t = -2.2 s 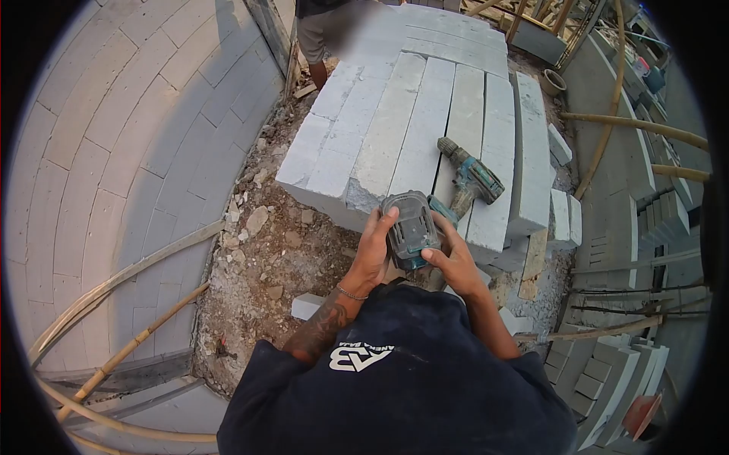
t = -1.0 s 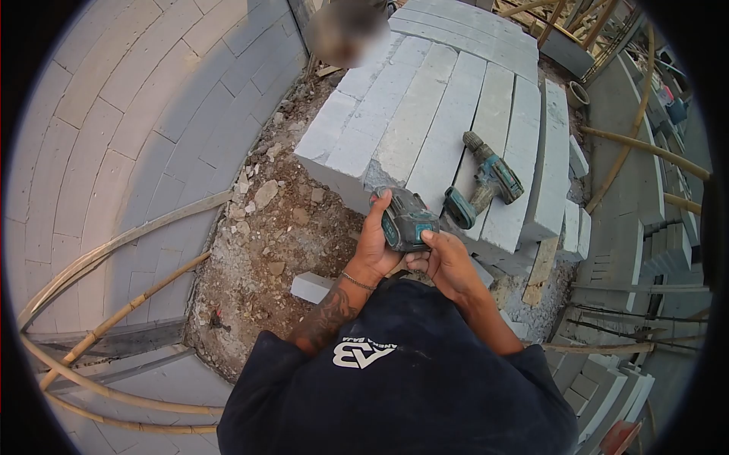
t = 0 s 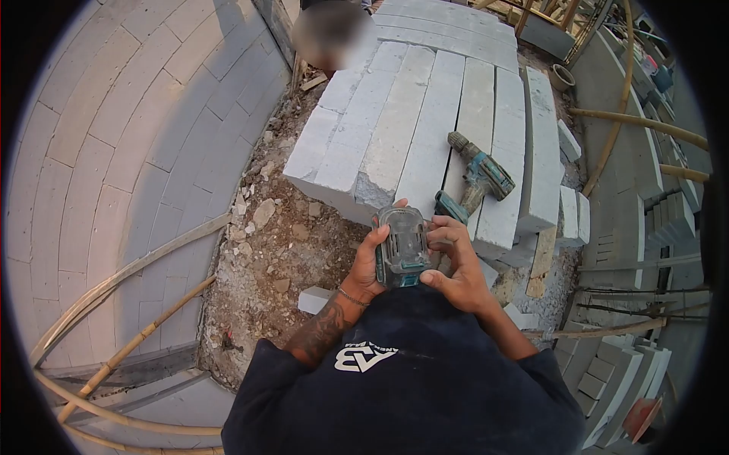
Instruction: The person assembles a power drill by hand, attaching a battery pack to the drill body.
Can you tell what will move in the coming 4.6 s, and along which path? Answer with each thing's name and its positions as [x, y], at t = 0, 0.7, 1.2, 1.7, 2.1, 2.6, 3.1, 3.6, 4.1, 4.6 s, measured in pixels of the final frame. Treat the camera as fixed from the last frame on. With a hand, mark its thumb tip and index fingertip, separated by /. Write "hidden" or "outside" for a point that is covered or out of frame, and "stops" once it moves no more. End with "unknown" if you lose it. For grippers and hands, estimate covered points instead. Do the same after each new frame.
black and teal battery pack: [402, 246] [388, 246] [386, 250] [342, 251] [364, 236] [395, 206] [413, 146] [413, 148] [417, 148] [407, 147]
left hand: [387, 225]/[408, 204] [379, 248]/[399, 202] [366, 230]/[393, 209] [325, 254]/[323, 233] [341, 247]/[331, 226] [378, 232]/[373, 213] [347, 252]/[344, 250] [345, 297]/[344, 301] [344, 294]/[344, 292] [345, 267]/[339, 263]
right hand: [413, 284]/[428, 238] [398, 281]/[414, 225] [400, 270]/[406, 228] [363, 261]/[358, 231] [401, 217]/[368, 224] [403, 228]/[407, 186] [412, 167]/[426, 133] [414, 172]/[428, 139] [419, 171]/[434, 141] [414, 170]/[431, 145]

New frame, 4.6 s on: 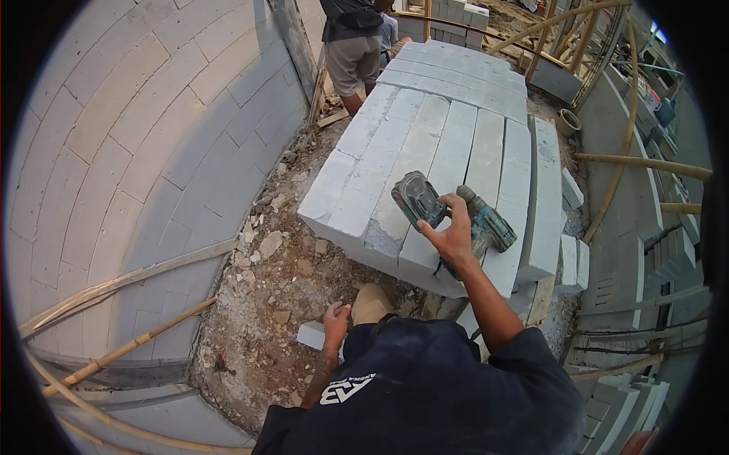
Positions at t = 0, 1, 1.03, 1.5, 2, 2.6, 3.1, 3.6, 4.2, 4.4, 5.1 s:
black and teal battery pack: [419, 201] [396, 264] [392, 264] [384, 272] [398, 278] [384, 266] [392, 271] [402, 223] [416, 202] [416, 202] [414, 195]
left hand: [349, 307]/[343, 303] [413, 287]/[395, 242] [406, 283]/[395, 243] [375, 284]/[391, 238] [389, 292]/[412, 241] [351, 254]/[398, 245] [361, 259]/[405, 253] [376, 263]/[389, 264] [343, 357]/[336, 357] [351, 334]/[347, 335] [440, 210]/[403, 182]
right hand: [424, 223]/[441, 200] [417, 301]/[423, 248] [416, 304]/[420, 250] [411, 292]/[411, 246] [415, 303]/[416, 258] [415, 282]/[410, 258] [409, 285]/[408, 260] [401, 247]/[426, 220] [474, 236]/[486, 227] [480, 254]/[490, 248] [472, 240]/[470, 242]

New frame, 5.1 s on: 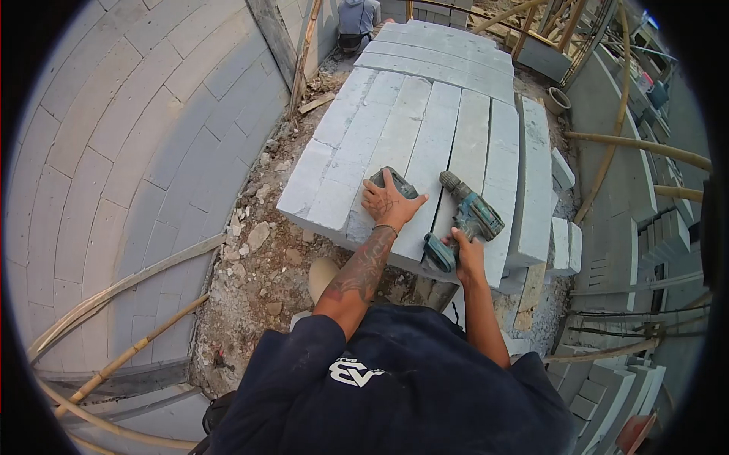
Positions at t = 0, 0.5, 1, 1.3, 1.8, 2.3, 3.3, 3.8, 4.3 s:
black and teal battery pack: [394, 184] [387, 185] [393, 183] [400, 184] [376, 144] [372, 145] [358, 138] [371, 150] [357, 155]
teal cordless drill body: [469, 216] [467, 211] [470, 245] [476, 253] [451, 202] [455, 198] [463, 210] [424, 175] [424, 175]
left hand: [422, 199]/[382, 171] [373, 173]/[397, 177] [391, 155]/[413, 178] [399, 156]/[412, 174] [371, 130]/[378, 132] [369, 143]/[380, 125] [359, 117]/[369, 128] [366, 123]/[379, 135] [356, 123]/[387, 148]
right hand: [457, 229]/[455, 231] [457, 218]/[454, 222] [450, 240]/[451, 242] [451, 240]/[459, 245] [434, 199]/[436, 200] [418, 191]/[430, 196] [443, 207]/[446, 209] [365, 175]/[410, 169] [332, 171]/[386, 162]

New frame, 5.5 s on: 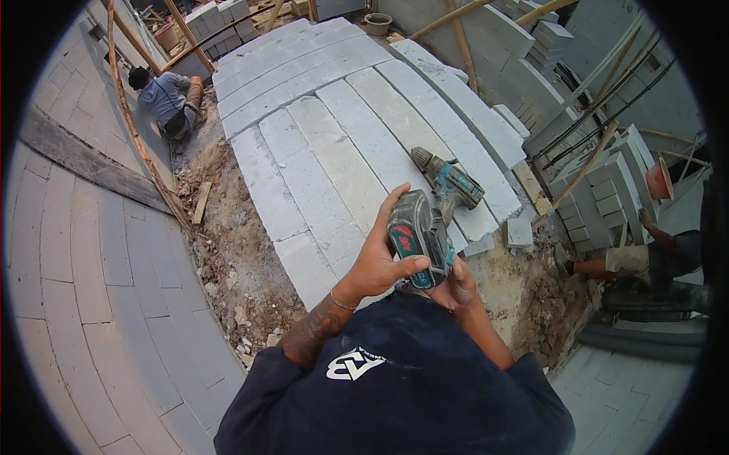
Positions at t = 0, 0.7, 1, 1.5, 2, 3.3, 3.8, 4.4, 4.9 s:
black and teal battery pack: [419, 239] [402, 248] [401, 248] [379, 247] [366, 243] [359, 224] [374, 238] [341, 224] [343, 228]
teal cordless drill body: [447, 188] [447, 188] [447, 188] [447, 188] [458, 198] [463, 213] [486, 209] [476, 210] [466, 207]
left hand: [429, 258]/[405, 189] [414, 275]/[396, 191] [401, 273]/[393, 197] [360, 230]/[374, 223] [333, 229]/[369, 221] [326, 212]/[364, 211] [390, 261]/[358, 200] [304, 222]/[352, 198] [308, 223]/[352, 203]
right hand: [455, 263]/[420, 234] [436, 272]/[417, 233] [423, 279]/[428, 231] [431, 233]/[451, 219] [466, 198]/[455, 195] [463, 227]/[451, 229] [479, 235]/[466, 232] [454, 236]/[462, 216] [469, 216]/[453, 223]

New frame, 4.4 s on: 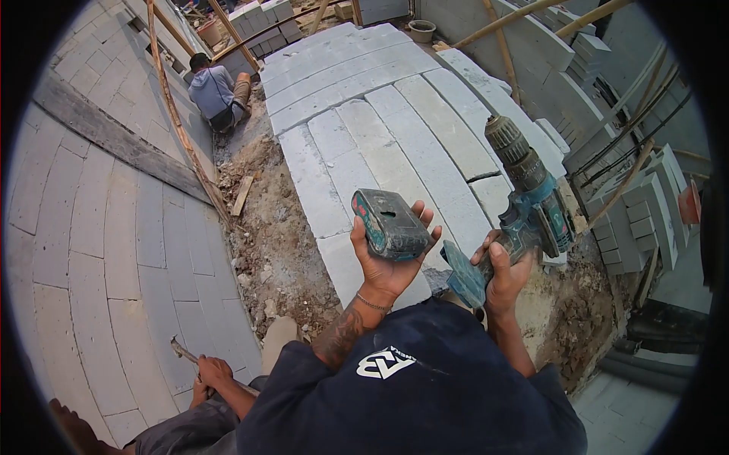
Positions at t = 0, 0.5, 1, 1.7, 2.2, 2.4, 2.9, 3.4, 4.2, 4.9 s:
black and teal battery pack: [391, 224] [392, 228] [440, 244] [424, 260] [405, 255] [385, 241] [376, 225] [386, 222] [383, 228] [393, 214]
teal cordless drill body: [521, 220] [515, 218] [523, 218] [487, 227] [484, 231] [484, 232] [480, 224] [478, 226] [512, 233] [505, 235]
left hand: [355, 219]/[402, 200] [359, 221]/[403, 205] [440, 235]/[437, 221] [428, 253]/[421, 243] [399, 240]/[409, 240] [372, 224]/[388, 225] [354, 209]/[383, 208] [370, 202]/[391, 205] [367, 223]/[401, 211] [376, 207]/[394, 195]
right hand: [498, 243]/[506, 225] [512, 226]/[496, 232] [499, 222]/[504, 218] [467, 229]/[469, 231] [458, 234]/[466, 234] [456, 235]/[466, 233] [469, 230]/[467, 230] [476, 230]/[475, 231] [479, 242]/[496, 227] [485, 244]/[501, 228]

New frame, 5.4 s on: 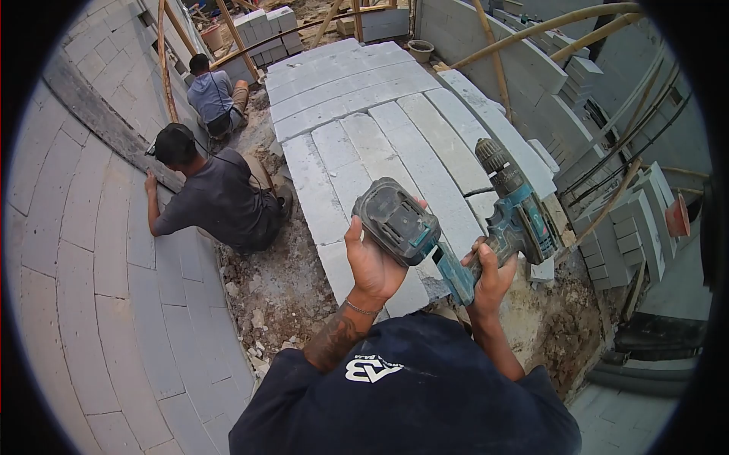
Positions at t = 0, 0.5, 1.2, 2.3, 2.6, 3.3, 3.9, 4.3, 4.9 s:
black and teal battery pack: [396, 221] [396, 236] [399, 262] [406, 249] [408, 254] [432, 251] [422, 247] [424, 246] [423, 272]
teal cordless drill body: [506, 223] [505, 223] [493, 229] [518, 239] [561, 273] [569, 261] [549, 250] [544, 244] [545, 239]
left hand: [351, 214]/[394, 191] [393, 260]/[385, 200] [373, 244]/[397, 224] [407, 247]/[403, 200] [419, 293]/[388, 205] [408, 293]/[396, 201] [405, 256]/[396, 200] [411, 231]/[413, 197] [403, 298]/[392, 232]
right hand: [485, 247]/[493, 236] [501, 244]/[495, 237] [474, 249]/[480, 240] [484, 259]/[511, 236] [504, 281]/[529, 252] [532, 270]/[545, 246] [511, 260]/[527, 241] [505, 259]/[527, 240] [511, 260]/[516, 245]

